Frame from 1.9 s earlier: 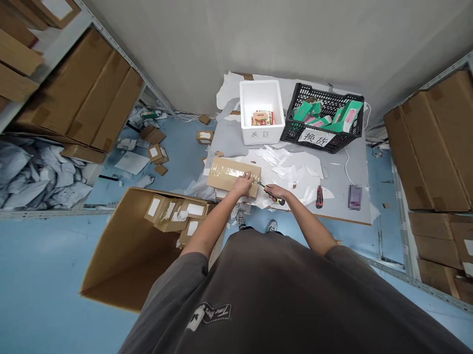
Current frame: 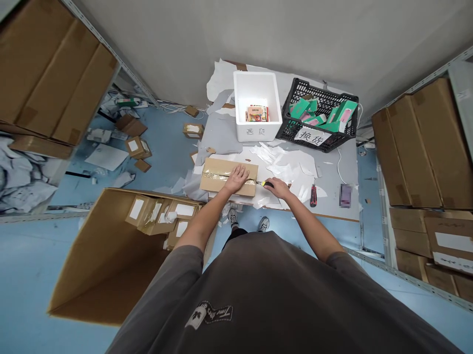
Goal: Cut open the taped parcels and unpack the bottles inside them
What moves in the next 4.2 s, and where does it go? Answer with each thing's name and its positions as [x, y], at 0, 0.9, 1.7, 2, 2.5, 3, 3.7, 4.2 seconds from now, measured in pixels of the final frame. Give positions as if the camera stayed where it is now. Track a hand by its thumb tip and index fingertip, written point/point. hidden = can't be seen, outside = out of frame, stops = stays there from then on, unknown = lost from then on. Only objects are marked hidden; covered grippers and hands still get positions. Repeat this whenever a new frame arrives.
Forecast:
taped brown cardboard box: [228, 178] [228, 178] [235, 178] [237, 178] stops
yellow and black utility knife: [268, 184] [266, 178] [288, 188] stops
left hand: [246, 179]/[249, 172] [246, 180]/[248, 173] [254, 173]/[253, 167] [255, 172]/[253, 166] [235, 150]/[234, 147] [222, 178]/[221, 171] [226, 178]/[228, 184] [238, 204]/[236, 198]
right hand: [265, 186]/[264, 183] [261, 180]/[261, 177] [293, 179]/[290, 186] [281, 180]/[283, 178] [259, 183]/[266, 179] unknown

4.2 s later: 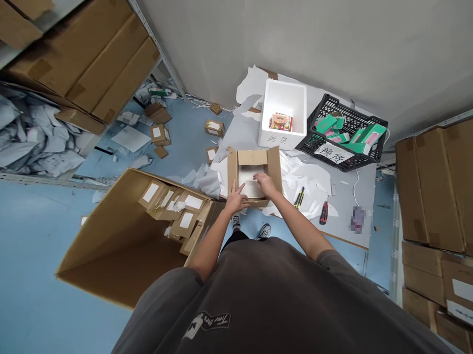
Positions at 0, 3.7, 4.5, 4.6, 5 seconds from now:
taped brown cardboard box: [253, 177] [255, 175] [241, 169] stops
white book with illustrated cover: [251, 183] [244, 173] [275, 171] [284, 175] [326, 198]
translucent white wrapping sheet: [251, 184] [249, 178] [276, 181] [280, 184] [303, 202]
left hand: [249, 207]/[248, 200] [244, 206]/[244, 205] [255, 176]/[257, 172] [267, 178]/[268, 175] [298, 201]/[290, 195]
right hand: [259, 182]/[252, 176] [246, 180]/[253, 177] [284, 183]/[289, 173] [289, 185]/[293, 176] [307, 204]/[306, 199]

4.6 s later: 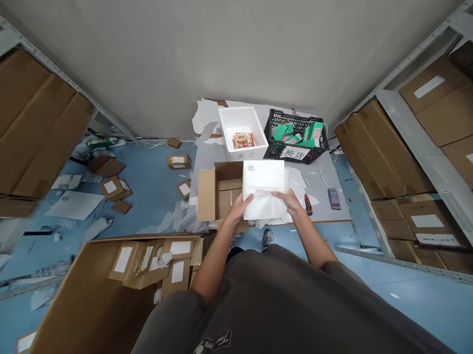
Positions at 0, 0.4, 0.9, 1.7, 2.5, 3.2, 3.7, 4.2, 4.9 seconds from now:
white book with illustrated cover: [264, 189] [310, 192] [292, 195] [292, 188] [292, 188] [292, 188] [286, 196] [286, 195] [294, 190]
translucent white wrapping sheet: [264, 196] [281, 204] [271, 206] [276, 197] [280, 204] [275, 202] [267, 202] stops
left hand: [250, 195]/[250, 191] [284, 204]/[276, 201] [271, 206]/[266, 203] [290, 205]/[286, 200] [279, 211]/[280, 209] [284, 207]/[275, 198] [272, 205]/[270, 199] [274, 204]/[270, 202] [284, 199]/[279, 193]
right hand: [271, 194]/[271, 184] [292, 203]/[290, 199] [280, 202]/[280, 199] unknown

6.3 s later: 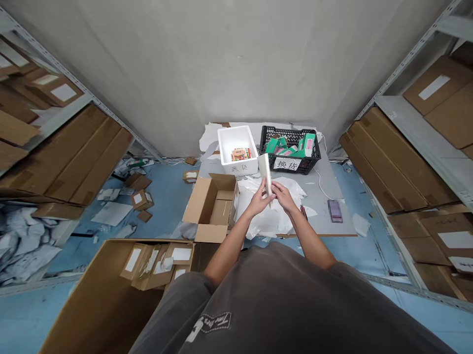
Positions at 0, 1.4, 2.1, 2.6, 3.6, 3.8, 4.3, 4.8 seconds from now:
white book with illustrated cover: [265, 175] [253, 173] [243, 190] [237, 184] [249, 164] [244, 148] stops
left hand: [277, 195]/[269, 177] [262, 189]/[251, 170] [215, 202]/[220, 182] [233, 195]/[227, 173] [227, 163]/[226, 150] [227, 143]/[223, 136] [228, 142]/[223, 136] [253, 191]/[250, 181]
right hand: [268, 187]/[265, 182] [254, 196]/[252, 179] [250, 200]/[250, 188] [228, 197]/[229, 184] [254, 160]/[258, 152] [251, 141]/[254, 135] [253, 140]/[257, 135] [268, 187]/[272, 181]

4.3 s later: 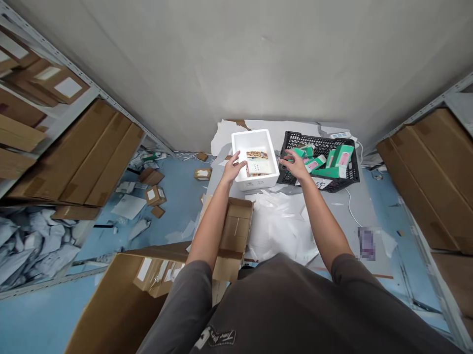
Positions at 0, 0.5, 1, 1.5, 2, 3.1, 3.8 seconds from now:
taped brown cardboard box: [231, 232] [231, 232] [231, 232] [231, 232] [231, 232] [236, 224] [443, 318]
translucent white wrapping sheet: [279, 232] [279, 232] [283, 230] [287, 232] [273, 250] [239, 222] [417, 305]
left hand: [247, 161]/[240, 151] [274, 223]/[270, 207] [271, 241]/[265, 229] [270, 242]/[273, 239] [273, 246]/[273, 237] [222, 256]/[224, 256] [379, 329]/[379, 325]
right hand: [278, 161]/[283, 151] [292, 221]/[297, 209] [297, 242]/[304, 233] [303, 240]/[302, 238] [268, 250]/[274, 247] [246, 266]/[248, 241] outside

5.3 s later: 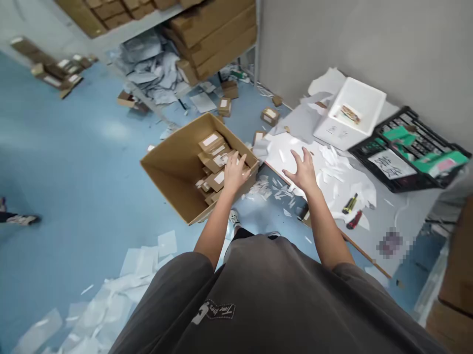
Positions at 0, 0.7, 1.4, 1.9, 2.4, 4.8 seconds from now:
small brown parcel with white label: [211, 143] [211, 143] [211, 143] [200, 133] [246, 131] hidden
left hand: [248, 171]/[245, 156] [204, 155]/[198, 147] [213, 153]/[208, 145] [201, 149]/[197, 136] [239, 150]/[242, 133] [240, 186]/[232, 176]
right hand: [283, 172]/[290, 150] [214, 144]/[212, 130] [220, 148]/[216, 140] [215, 143]/[208, 130] [258, 149]/[257, 131] [243, 173]/[243, 163]

